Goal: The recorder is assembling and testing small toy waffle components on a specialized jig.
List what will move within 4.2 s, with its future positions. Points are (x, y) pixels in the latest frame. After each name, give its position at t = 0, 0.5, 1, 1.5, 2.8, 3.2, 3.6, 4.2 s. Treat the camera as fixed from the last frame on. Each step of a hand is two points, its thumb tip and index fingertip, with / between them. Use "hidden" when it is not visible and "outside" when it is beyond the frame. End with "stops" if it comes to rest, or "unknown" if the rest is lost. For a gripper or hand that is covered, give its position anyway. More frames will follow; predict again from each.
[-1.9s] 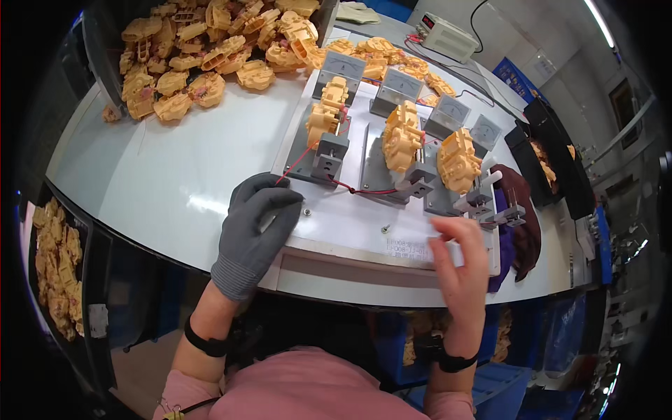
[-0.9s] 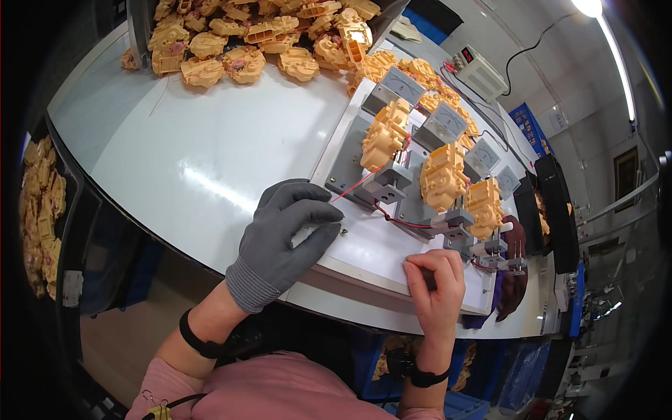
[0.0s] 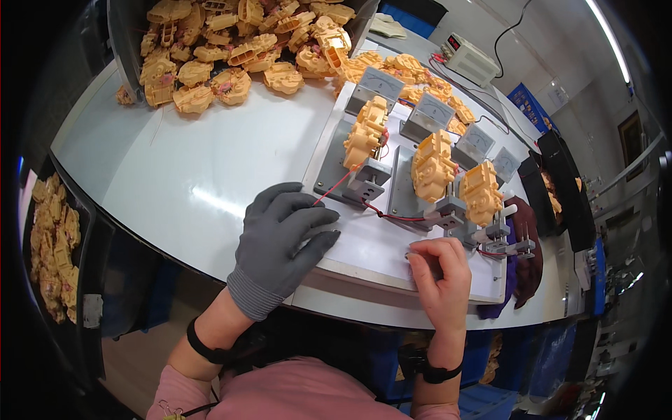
orange plastic toy gearbox: (364, 132) (364, 132) (364, 132) (364, 132) (364, 132) (364, 132) (364, 132) (365, 107)
left hand: (329, 233)/(327, 218) (331, 231)/(329, 223) (330, 231)/(329, 222) (328, 238)/(331, 229) (325, 234)/(328, 223) (328, 228)/(327, 220) (300, 179)/(304, 157) (369, 123)/(358, 81)
right hand: (410, 258)/(417, 250) (412, 259)/(421, 249) (412, 258)/(422, 249) (421, 259)/(426, 253) (410, 257)/(417, 250) (412, 260)/(418, 255) (356, 238)/(385, 197) (325, 225)/(346, 186)

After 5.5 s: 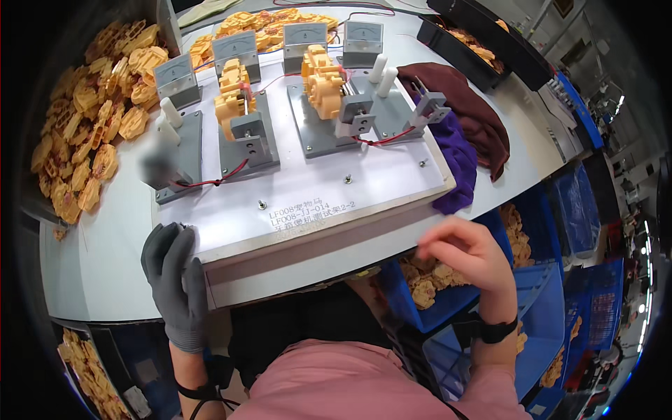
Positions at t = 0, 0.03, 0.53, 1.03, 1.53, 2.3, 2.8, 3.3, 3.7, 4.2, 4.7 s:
left hand: (192, 263)/(187, 234) (191, 263)/(186, 235) (195, 268)/(188, 241) (204, 266)/(196, 237) (207, 264)/(197, 237) (268, 201)/(259, 201) stops
right hand: (427, 248)/(418, 239) (417, 242)/(408, 228) (349, 185)/(352, 172) (360, 182)/(363, 175) (362, 179)/(365, 174) stops

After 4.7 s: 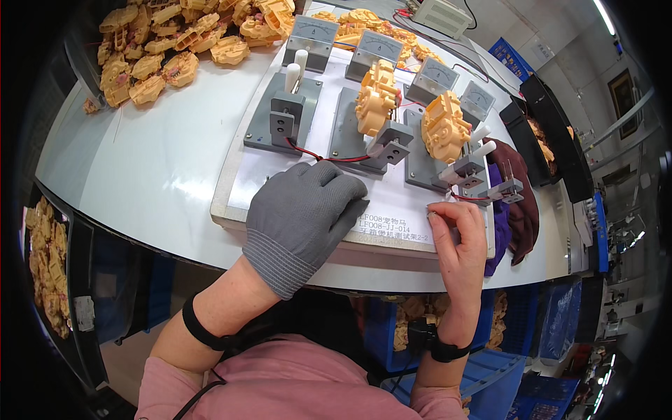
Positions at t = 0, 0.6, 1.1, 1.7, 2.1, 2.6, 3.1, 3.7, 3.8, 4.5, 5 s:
left hand: (360, 203)/(350, 196) (358, 206)/(351, 199) (360, 207)/(350, 200) (359, 206)/(350, 200) (359, 201)/(350, 197) (348, 201)/(341, 196) (341, 212)/(342, 201) (341, 210)/(344, 195) (339, 209)/(342, 194) (353, 210)/(353, 198) (357, 206)/(352, 197)
right hand: (434, 219)/(437, 211) (432, 220)/(436, 215) (433, 221)/(437, 216) (434, 217)/(438, 213) (432, 220)/(438, 212) (413, 215)/(433, 188) (363, 181)/(405, 133) (363, 180)/(407, 131) (361, 179)/(406, 130) (366, 184)/(410, 138) (373, 182)/(414, 141)

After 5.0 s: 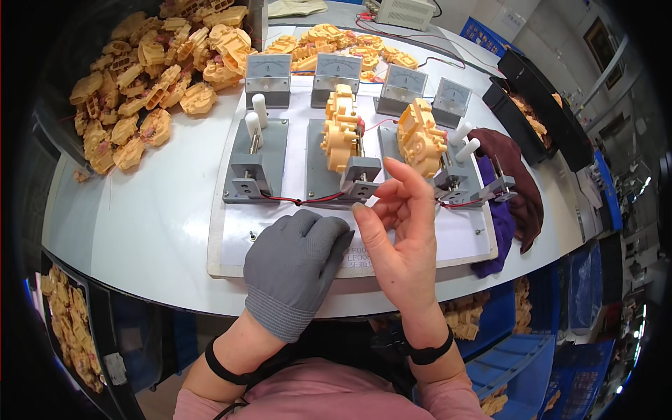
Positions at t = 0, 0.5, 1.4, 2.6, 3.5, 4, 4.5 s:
orange plastic toy gearbox: (340, 128) (340, 128) (340, 128) (340, 128) (340, 128) (339, 112) (345, 35)
left hand: (343, 239)/(336, 231) (342, 240)/(337, 230) (343, 243)/(338, 229) (334, 242)/(329, 235) (335, 244)/(335, 235) (348, 155)/(346, 103) (337, 47)/(369, 1)
right hand: (353, 215)/(386, 163) (354, 217)/(384, 163) (357, 214)/(388, 164) (350, 215)/(382, 165) (357, 211)/(389, 165) (342, 212)/(361, 170) (334, 205)/(354, 164)

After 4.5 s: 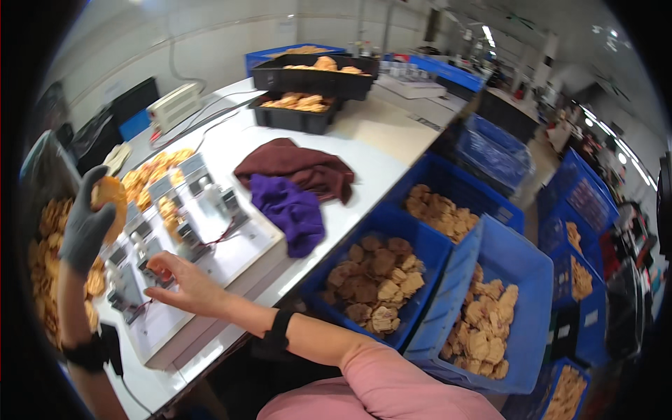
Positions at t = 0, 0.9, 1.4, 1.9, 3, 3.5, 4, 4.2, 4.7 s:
left hand: (108, 217)/(105, 178) (147, 372)/(133, 356) (155, 363)/(148, 349) (148, 374)/(140, 358) (155, 370)/(147, 356) (155, 369)/(147, 355) (156, 368)/(149, 354) stops
right hand: (153, 289)/(153, 263) (511, 265)/(517, 263) (294, 239)/(290, 230) (211, 273)/(212, 268) (218, 274)/(218, 267) stops

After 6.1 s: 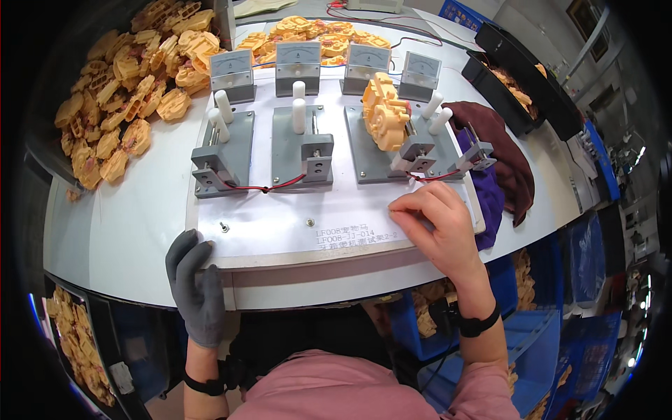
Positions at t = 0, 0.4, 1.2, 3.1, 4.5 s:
left hand: (210, 270)/(204, 246) (213, 270)/(208, 247) (233, 269)/(222, 247) (210, 271)/(205, 247) (397, 116)/(404, 106)
right hand: (396, 216)/(399, 210) (397, 216)/(400, 207) (407, 218)/(410, 211) (406, 201)/(423, 179) (405, 182)/(419, 159)

